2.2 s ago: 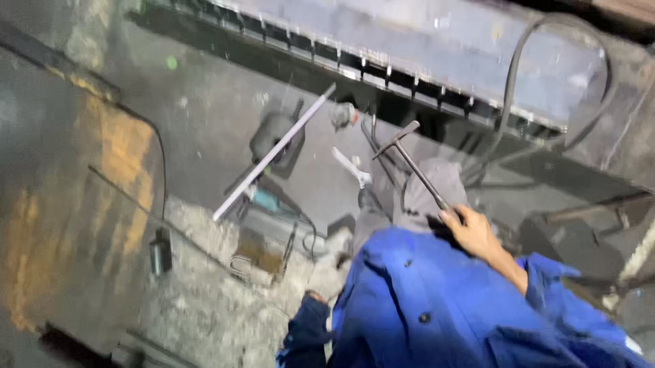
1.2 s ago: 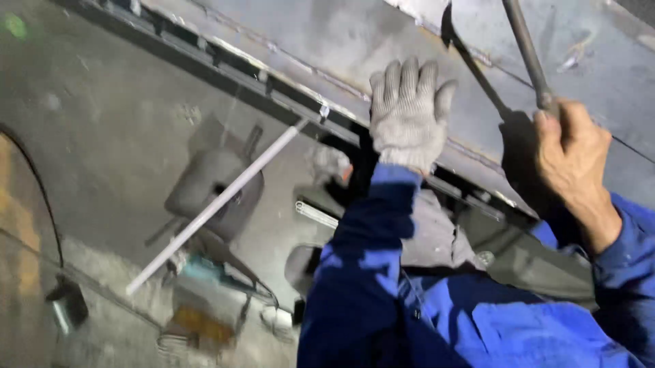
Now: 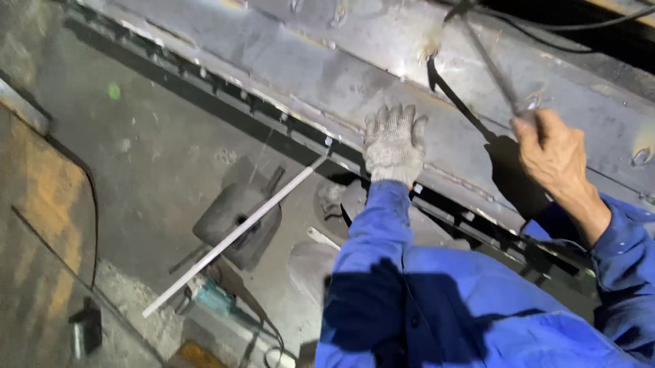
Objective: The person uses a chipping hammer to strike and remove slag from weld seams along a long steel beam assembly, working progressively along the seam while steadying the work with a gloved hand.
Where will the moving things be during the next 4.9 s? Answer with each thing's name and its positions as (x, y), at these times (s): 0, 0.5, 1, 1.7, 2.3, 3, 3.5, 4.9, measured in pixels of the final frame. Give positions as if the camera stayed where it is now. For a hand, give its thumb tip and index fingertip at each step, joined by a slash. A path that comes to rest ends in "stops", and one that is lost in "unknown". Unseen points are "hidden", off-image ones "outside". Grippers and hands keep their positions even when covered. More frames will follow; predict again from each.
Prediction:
metal chipping hammer: (491, 65) (479, 77) (498, 64) (492, 66) (475, 78) (513, 73) (621, 105) (576, 109)
left hand: (423, 121)/(411, 107) (422, 117)/(409, 104) (419, 117)/(406, 101) (421, 114)/(409, 103) (419, 117)/(406, 104) (418, 120)/(406, 96) (413, 108)/(402, 96) (413, 107)/(401, 95)
right hand: (514, 120)/(525, 123) (507, 118)/(515, 117) (508, 118)/(520, 118) (504, 124)/(517, 123) (500, 124)/(512, 126) (531, 135)/(543, 140) (612, 183)/(623, 195) (591, 169)/(608, 181)

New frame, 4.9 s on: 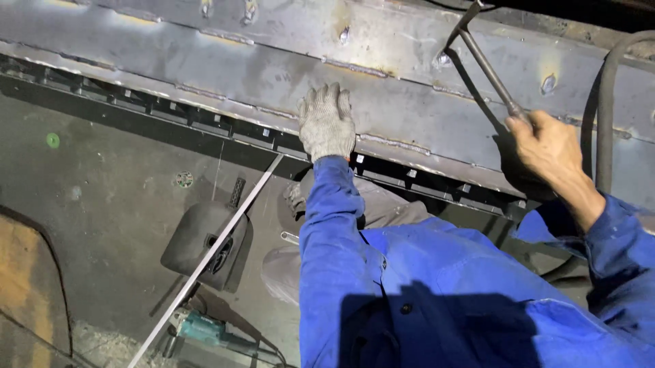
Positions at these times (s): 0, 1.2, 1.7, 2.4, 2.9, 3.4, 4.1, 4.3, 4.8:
metal chipping hammer: (489, 72) (395, 40) (383, 49) (411, 42) (386, 47) (346, 33) (287, 26) (295, 19) (289, 11)
left hand: (346, 93)/(335, 85) (348, 97)/(336, 88) (346, 99)/(336, 91) (344, 95)/(333, 83) (343, 96)/(331, 87) (320, 103)/(302, 89) stops
right hand: (512, 122)/(529, 131) (420, 91)/(430, 93) (417, 90)/(429, 92) (424, 89)/(434, 89) (415, 87)/(429, 91) (381, 72)/(393, 72) (321, 58)/(336, 57) (317, 56)/(331, 55) (309, 46)/(326, 50)

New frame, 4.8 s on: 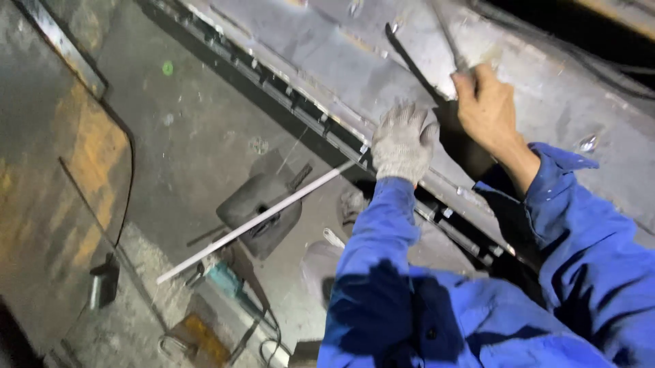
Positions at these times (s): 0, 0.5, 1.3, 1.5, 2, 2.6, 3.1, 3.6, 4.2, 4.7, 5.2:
metal chipping hammer: (447, 33) (435, 42) (462, 32) (438, 32) (450, 46) (457, 36) (450, 37) (434, 42) (433, 40) (439, 38) (426, 37)
right hand: (452, 74)/(466, 81) (454, 82)/(467, 89) (457, 81)/(470, 90) (456, 83)/(470, 91) (454, 88)/(468, 96) (455, 82)/(469, 91) (457, 76)/(473, 85) (454, 83)/(470, 86) (454, 82)/(470, 83) (445, 92)/(463, 93) (448, 88)/(467, 93)

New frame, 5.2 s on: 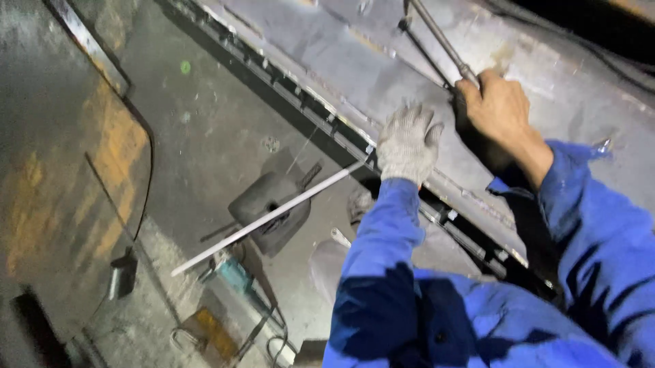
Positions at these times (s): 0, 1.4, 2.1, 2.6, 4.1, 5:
metal chipping hammer: (440, 38) (393, 22) (397, 12) (405, 24) (400, 27) (399, 28)
left hand: (442, 127)/(431, 109) (439, 130)/(427, 122) (439, 131)/(428, 118) (438, 127)/(428, 113) (436, 131)/(425, 117) (433, 132)/(424, 117)
right hand: (460, 89)/(480, 95) (417, 57)/(436, 59) (418, 52)/(436, 58) (422, 53)/(438, 60) (415, 58)/(432, 63) (412, 60)/(430, 63)

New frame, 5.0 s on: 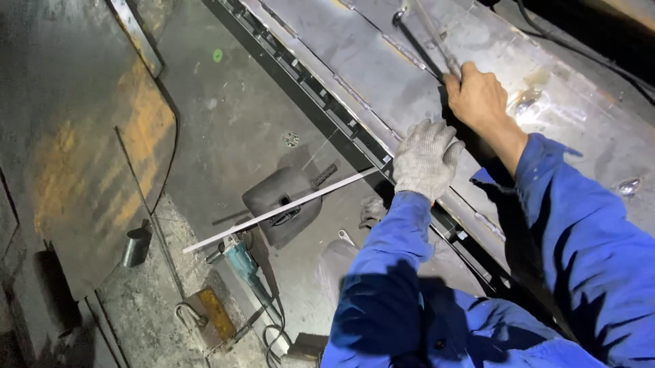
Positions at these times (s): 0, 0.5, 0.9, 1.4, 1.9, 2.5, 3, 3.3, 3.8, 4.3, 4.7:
metal chipping hammer: (436, 37) (434, 23) (426, 28) outside outside outside outside outside outside outside outside
left hand: (460, 146)/(452, 129) (459, 142)/(449, 129) (465, 147)/(451, 127) (418, 109)/(397, 82) (417, 101)/(399, 80) (414, 97)/(396, 77) stops
right hand: (446, 71)/(463, 75) (447, 71)/(467, 75) (450, 63)/(469, 64) outside outside outside outside outside outside outside outside

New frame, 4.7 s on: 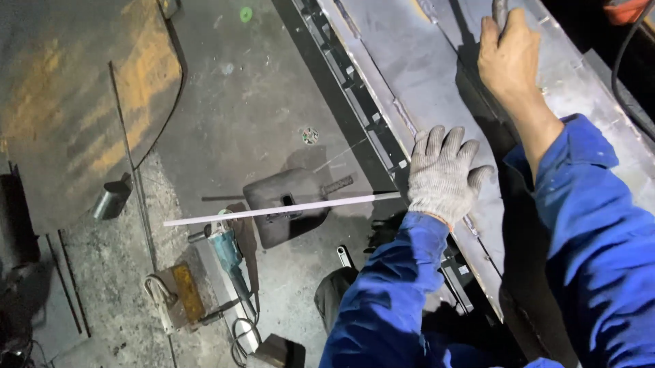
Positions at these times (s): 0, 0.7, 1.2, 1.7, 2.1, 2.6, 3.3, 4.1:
metal chipping hammer: (499, 7) (486, 11) (499, 15) outside (504, 14) (494, 4) (509, 17) (502, 5)
left hand: (488, 171)/(474, 142) (486, 172)/(472, 144) (489, 177)/(473, 149) (490, 181)/(477, 149) (490, 178)/(476, 150) (489, 184)/(474, 154) (492, 177)/(478, 149) (496, 188)/(481, 160)
right hand: (489, 21)/(502, 31) (483, 39)/(499, 42) (487, 24)/(501, 26) (482, 16)/(505, 23) (491, 21)/(508, 18) (487, 21)/(511, 28) (495, 28)/(512, 23) (497, 22)/(518, 30)

